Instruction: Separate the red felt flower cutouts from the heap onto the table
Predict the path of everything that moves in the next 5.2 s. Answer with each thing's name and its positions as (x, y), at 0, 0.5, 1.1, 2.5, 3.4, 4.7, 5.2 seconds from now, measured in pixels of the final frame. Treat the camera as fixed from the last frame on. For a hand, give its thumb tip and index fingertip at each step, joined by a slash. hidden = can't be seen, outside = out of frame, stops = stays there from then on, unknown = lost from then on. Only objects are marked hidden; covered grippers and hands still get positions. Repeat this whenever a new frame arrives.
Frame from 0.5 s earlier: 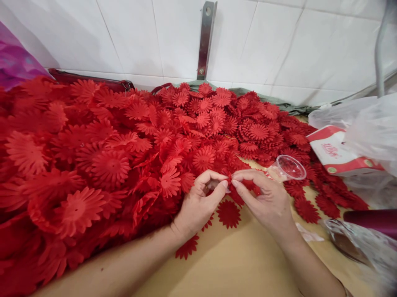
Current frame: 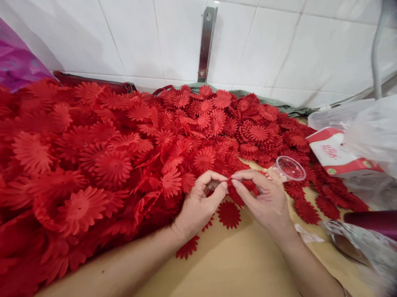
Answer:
red felt flower cutout stack: (230, 183) (231, 183) (226, 177) (225, 173) (230, 179) (219, 172) (229, 177)
red felt flower cutout: hidden hidden (243, 175) (250, 184) hidden hidden hidden
left hand: (228, 184)/(228, 185) (230, 186)/(229, 185) (219, 179)/(216, 181) (220, 177)/(219, 177) (227, 179)/(226, 181) (211, 171)/(209, 173) (230, 182)/(229, 181)
right hand: (234, 182)/(232, 180) (236, 182)/(232, 181) (250, 172)/(253, 175) (237, 180)/(236, 176) (239, 178)/(237, 182) (245, 172)/(246, 166) (234, 181)/(232, 178)

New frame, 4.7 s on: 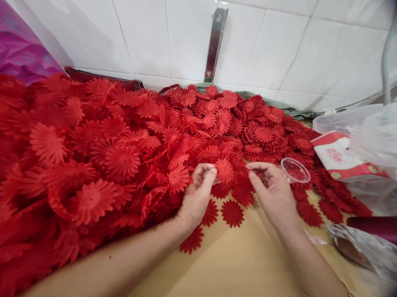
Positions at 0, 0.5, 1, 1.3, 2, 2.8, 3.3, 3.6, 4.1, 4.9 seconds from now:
red felt flower cutout stack: (224, 171) (234, 176) (235, 181) (236, 180) (231, 177) (228, 174) (229, 174) (235, 173) (234, 179) (234, 179)
red felt flower cutout: hidden hidden hidden hidden (247, 177) (249, 177) (256, 179) (254, 182) hidden hidden
left hand: (216, 169)/(214, 172) (235, 181)/(234, 180) (236, 182)/(234, 182) (240, 185)/(233, 180) (227, 176)/(222, 177) (221, 173)/(218, 172) (225, 174)/(220, 173) (235, 181)/(227, 172) (235, 180)/(233, 179) (235, 182)/(233, 180)
right hand: (250, 172)/(250, 166) (239, 180)/(237, 177) (240, 179)/(238, 181) (240, 181)/(237, 182) (252, 173)/(252, 174) (244, 174)/(250, 164) (247, 175)/(248, 164) (239, 179)/(238, 178) (238, 182)/(235, 181) (239, 183)/(234, 183)

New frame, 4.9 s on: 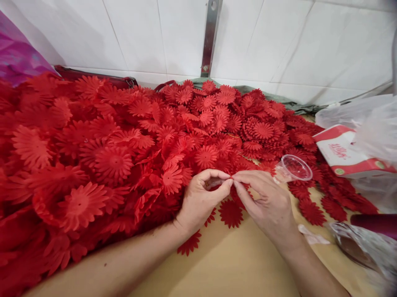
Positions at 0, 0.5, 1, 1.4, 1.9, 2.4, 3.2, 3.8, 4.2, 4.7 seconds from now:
red felt flower cutout stack: (232, 179) (230, 180) (230, 181) (225, 175) (224, 176) (228, 178) (230, 176) (234, 180) stops
left hand: (233, 182)/(231, 179) (230, 181)/(230, 181) (229, 180)/(228, 181) (218, 171)/(217, 174) (212, 177)/(225, 183) (227, 175)/(226, 178) (229, 176)/(234, 179) (233, 182)/(239, 182) (231, 182)/(235, 183) (230, 183)/(236, 183)
right hand: (237, 183)/(232, 182) (234, 183)/(232, 185) (236, 182)/(234, 184) (253, 172)/(258, 172) (259, 170)/(262, 170) (243, 177)/(237, 175) (236, 184)/(235, 180) (239, 183)/(238, 181) stops

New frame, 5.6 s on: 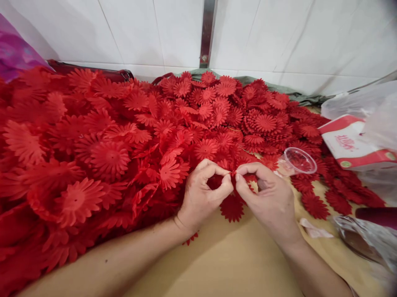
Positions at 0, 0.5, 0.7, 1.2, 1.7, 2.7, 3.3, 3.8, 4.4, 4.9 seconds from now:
red felt flower cutout stack: (233, 175) (229, 168) (221, 163) (229, 167) (230, 173) stops
red felt flower cutout: hidden (244, 167) (245, 165) (254, 172) hidden hidden hidden hidden hidden hidden
left hand: (228, 177)/(231, 181) (218, 169)/(218, 174) (210, 165)/(210, 168) (220, 169)/(221, 170) (221, 171)/(222, 175) (230, 172)/(224, 158) (235, 176)/(234, 174) (233, 173)/(233, 176) (232, 176)/(232, 176) (231, 176)/(231, 175)
right hand: (238, 176)/(236, 175) (251, 166)/(252, 166) (257, 162)/(258, 162) (243, 172)/(243, 163) (242, 171)/(238, 172) (240, 172)/(237, 172) (237, 171)/(235, 169) (238, 174)/(234, 172) (237, 175)/(233, 174) (237, 176)/(233, 175)

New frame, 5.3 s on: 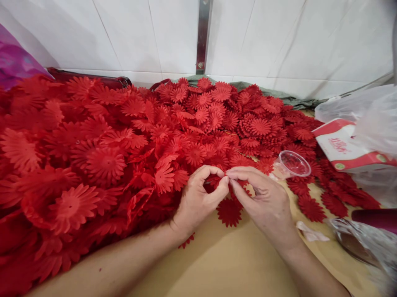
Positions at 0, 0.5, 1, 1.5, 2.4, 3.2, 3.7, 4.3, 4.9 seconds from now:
red felt flower cutout stack: (226, 176) (227, 175) (227, 176) (227, 176) (229, 176) (220, 168) (213, 162) (224, 169) (222, 169)
red felt flower cutout: hidden hidden hidden hidden hidden (239, 168) (241, 178) (242, 179) hidden
left hand: (225, 179)/(225, 178) (224, 177)/(229, 177) (226, 180)/(229, 176) (226, 178)/(228, 175) (226, 178)/(232, 181) (211, 169)/(211, 175) (201, 165)/(203, 168) (219, 172)/(221, 176) (222, 173)/(221, 171)
right hand: (232, 180)/(225, 178) (233, 179)/(227, 176) (233, 180)/(227, 177) (233, 179)/(226, 175) (233, 179)/(230, 180) (246, 168)/(252, 171) (250, 163)/(250, 161) (231, 178)/(229, 168) (243, 168)/(249, 167)

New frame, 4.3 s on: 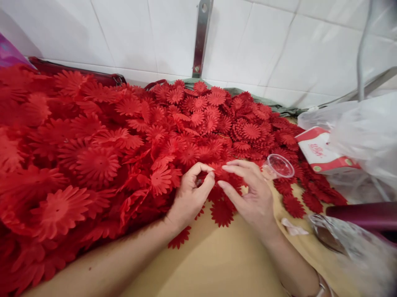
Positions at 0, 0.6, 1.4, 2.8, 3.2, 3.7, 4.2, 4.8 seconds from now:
red felt flower cutout stack: (218, 171) (217, 170) (222, 172) (218, 174) (217, 172) (204, 170) (190, 181) (206, 178)
red felt flower cutout: hidden hidden hidden hidden hidden (233, 164) (222, 166) (237, 188)
left hand: (214, 173)/(215, 177) (216, 174)/(215, 172) (224, 181)/(221, 182) (216, 172)/(212, 181) (215, 170)/(216, 178) (203, 171)/(207, 164) (193, 182)/(194, 171) (208, 182)/(200, 163)
right hand: (224, 179)/(223, 170) (235, 169)/(241, 169) (225, 177)/(233, 162) (227, 174)/(229, 163) (224, 176)/(228, 163) (240, 165)/(241, 155) (232, 174)/(227, 161) (221, 185)/(218, 173)

